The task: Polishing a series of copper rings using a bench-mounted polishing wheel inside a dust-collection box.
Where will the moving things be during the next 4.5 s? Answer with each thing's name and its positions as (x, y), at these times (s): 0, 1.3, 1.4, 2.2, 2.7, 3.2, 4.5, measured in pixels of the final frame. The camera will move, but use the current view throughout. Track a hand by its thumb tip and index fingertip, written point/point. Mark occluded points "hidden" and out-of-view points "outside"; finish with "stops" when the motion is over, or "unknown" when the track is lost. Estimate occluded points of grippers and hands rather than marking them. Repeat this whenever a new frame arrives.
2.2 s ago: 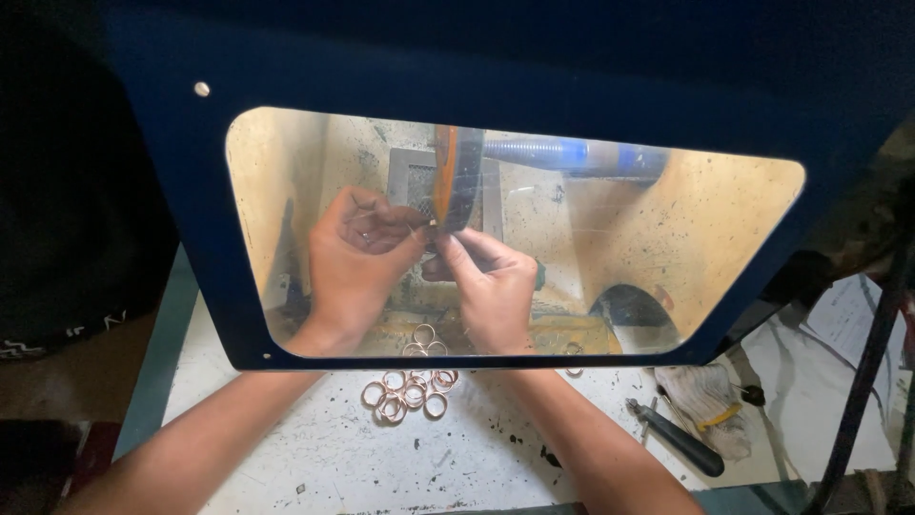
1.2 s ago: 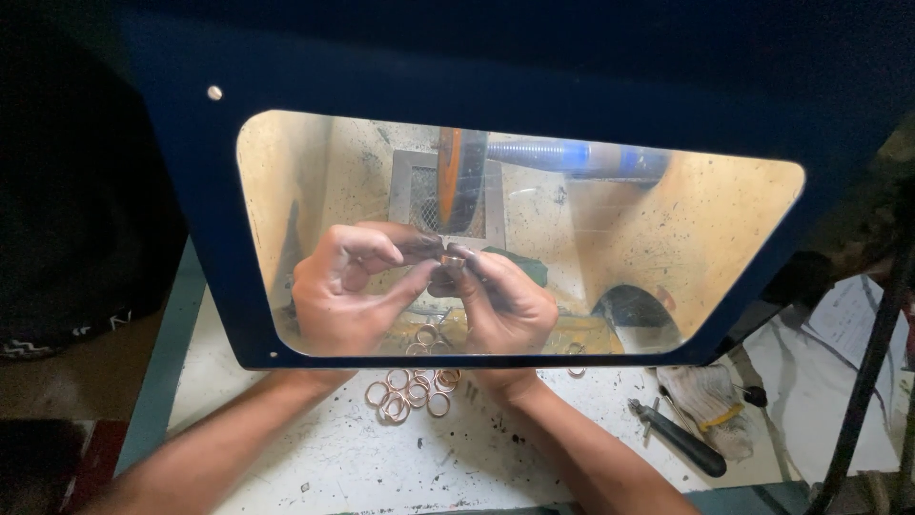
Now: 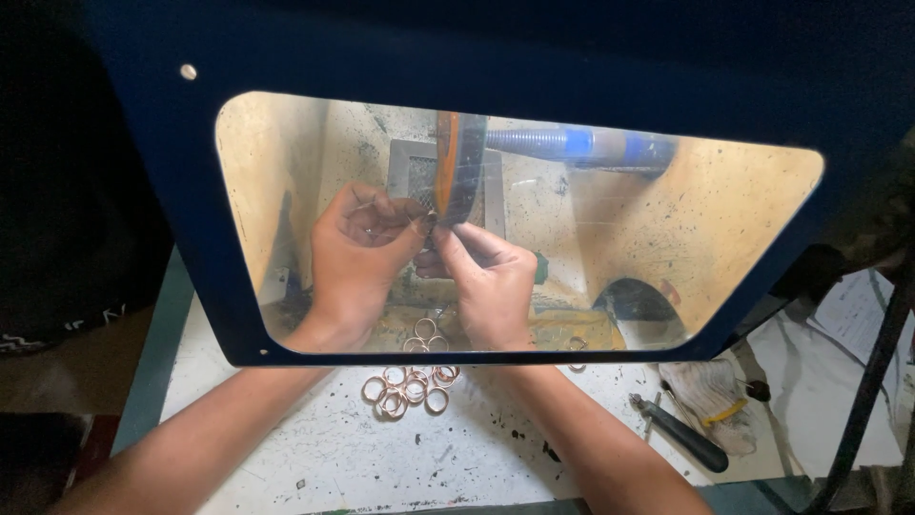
copper ring: (433, 220) (442, 229) (442, 227) (432, 223) (447, 254) (450, 235) (445, 239)
left hand: (423, 224)/(388, 215) (431, 234)/(396, 211) (434, 232)/(399, 208) (425, 235)/(385, 213) (447, 261)/(404, 250) (446, 242)/(435, 224) (440, 244)/(433, 231)
right hand: (431, 229)/(434, 217) (443, 238)/(447, 227) (440, 236)/(442, 224) (431, 236)/(433, 224) (454, 255)/(453, 241) (452, 249)/(447, 227) (452, 250)/(439, 232)

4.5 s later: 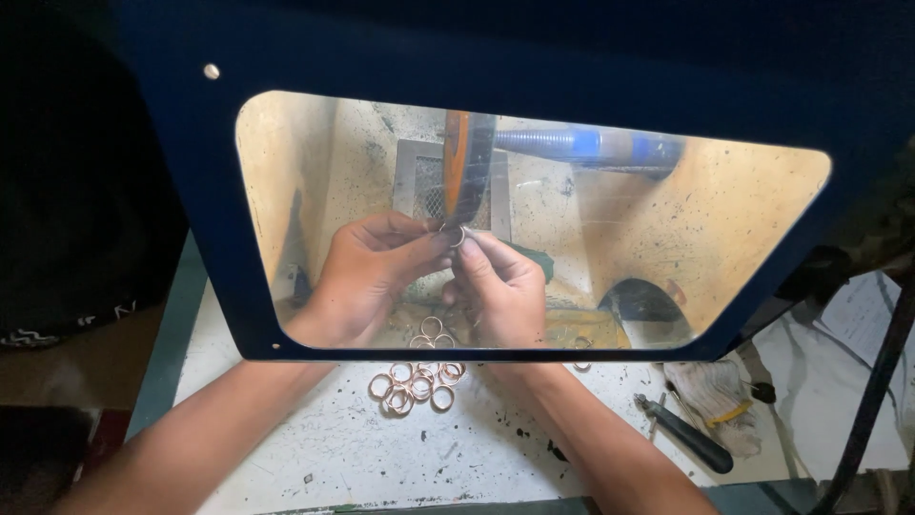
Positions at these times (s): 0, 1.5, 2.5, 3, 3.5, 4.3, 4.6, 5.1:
left hand: (448, 243)/(441, 230) (446, 234)/(433, 231) (446, 228)/(426, 222) (442, 225)/(422, 223) (444, 264)/(427, 242) (456, 230)/(436, 218) (448, 258)/(442, 224) (448, 235)/(443, 227)
right hand: (460, 249)/(447, 230) (464, 237)/(450, 225) (452, 238)/(448, 220) (451, 244)/(445, 226) (450, 271)/(446, 241) (452, 244)/(450, 225) (443, 263)/(438, 238) (468, 237)/(447, 224)

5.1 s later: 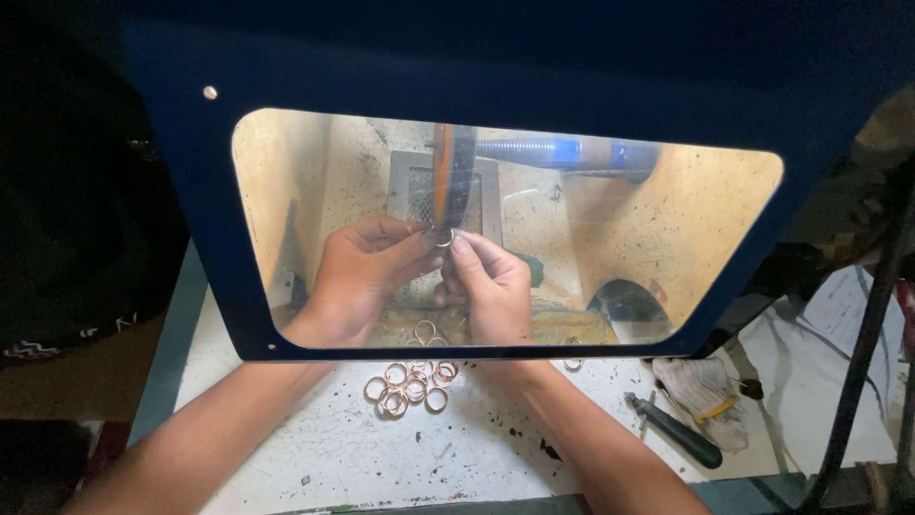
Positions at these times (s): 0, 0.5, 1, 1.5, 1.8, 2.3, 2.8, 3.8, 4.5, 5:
copper ring: (443, 237) (435, 250) (430, 244) (442, 259) (441, 242) (436, 238) (440, 254) (443, 241) (446, 240) (440, 251)
left hand: (436, 241)/(432, 234) (438, 253)/(431, 233) (433, 252)/(427, 223) (443, 273)/(432, 244) (441, 244)/(432, 232) (430, 230)/(423, 219) (435, 259)/(431, 236) (437, 244)/(426, 237) (443, 243)/(432, 238) (439, 255)/(431, 246)
right hand: (456, 242)/(436, 230) (439, 261)/(430, 241) (430, 257)/(424, 240) (449, 256)/(443, 251) (447, 255)/(438, 237) (432, 252)/(428, 226) (440, 267)/(430, 242) (452, 250)/(442, 236) (456, 250)/(442, 238) (447, 262)/(439, 248)

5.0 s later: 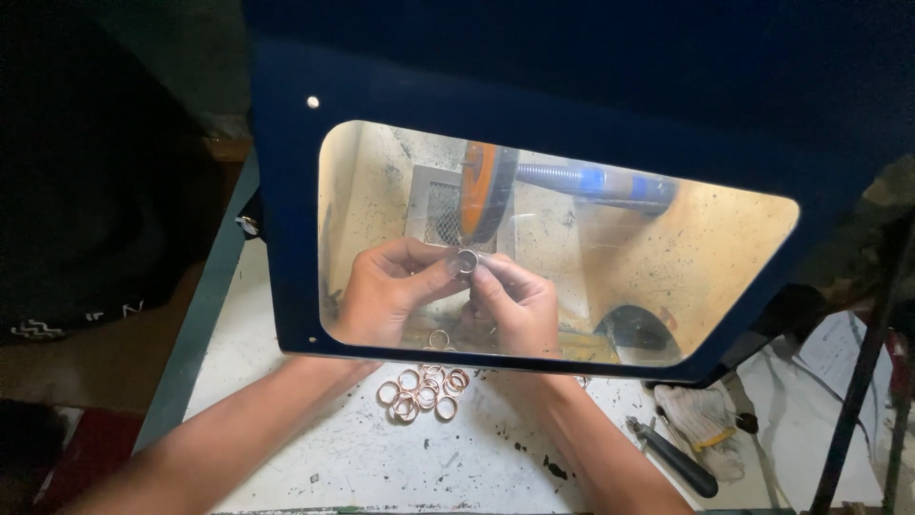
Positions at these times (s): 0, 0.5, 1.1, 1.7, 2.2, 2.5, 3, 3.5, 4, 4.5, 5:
copper ring: (466, 262) (460, 254) (459, 250) (464, 245) (467, 267) (471, 256) (464, 248) (457, 242) (454, 250) (460, 257) (444, 244)
green polishing compound bar: hidden hidden hidden hidden hidden hidden hidden hidden (499, 270) (465, 276) (452, 274)
left hand: (468, 265)/(459, 256) (465, 262)/(453, 234) (463, 258)/(448, 225) (462, 251)/(447, 233) (472, 280)/(461, 250) (465, 270)/(447, 232) (458, 252)/(434, 209) (453, 245)/(428, 209) (448, 255)/(422, 211) (453, 264)/(427, 225) (442, 254)/(425, 223)
right hand: (472, 272)/(463, 258) (459, 271)/(459, 247) (459, 267)/(454, 244) (467, 256)/(457, 241) (471, 268)/(476, 256) (469, 266)/(472, 254) (472, 253)/(469, 240) (465, 249)/(457, 240) (498, 283)/(501, 261) (460, 275)/(491, 243) (458, 265)/(495, 244)

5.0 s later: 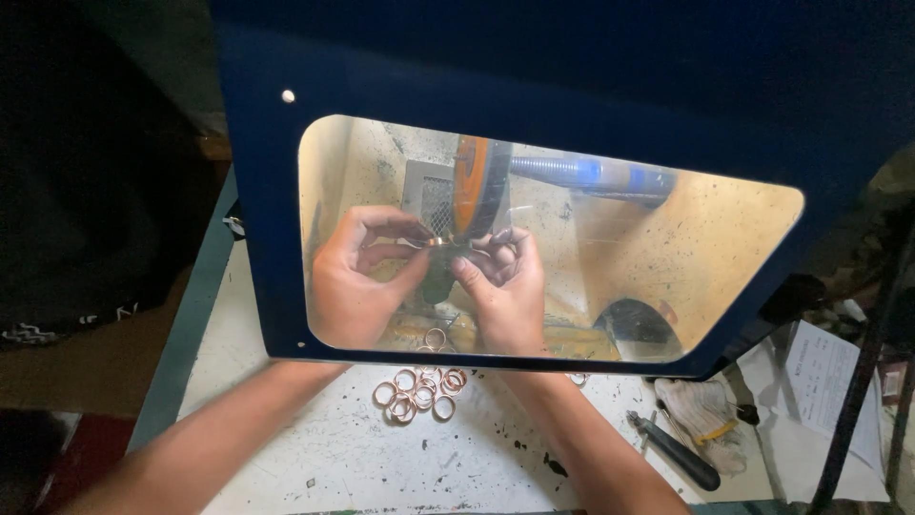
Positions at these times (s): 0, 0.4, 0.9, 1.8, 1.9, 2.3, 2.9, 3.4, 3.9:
copper ring: (435, 242) (432, 236) (441, 242) (452, 240) (453, 239) (452, 239) (448, 233) (460, 254) (459, 244)
green polishing compound bar: (445, 272) (450, 272) (491, 254) hidden hidden hidden hidden hidden hidden
left hand: (432, 252)/(414, 221) (433, 252)/(414, 221) (436, 259)/(436, 234) (456, 247)/(447, 231) (460, 242)/(448, 229) (459, 239)/(451, 230) (445, 241)/(445, 223) (457, 264)/(446, 234) (461, 247)/(440, 212)
right hand: (451, 263)/(488, 240) (459, 264)/(498, 248) (489, 269)/(494, 240) (458, 250)/(457, 235) (459, 248)/(458, 236) (461, 247)/(460, 233) (450, 241)/(449, 233) (462, 255)/(461, 250) (466, 252)/(467, 243)

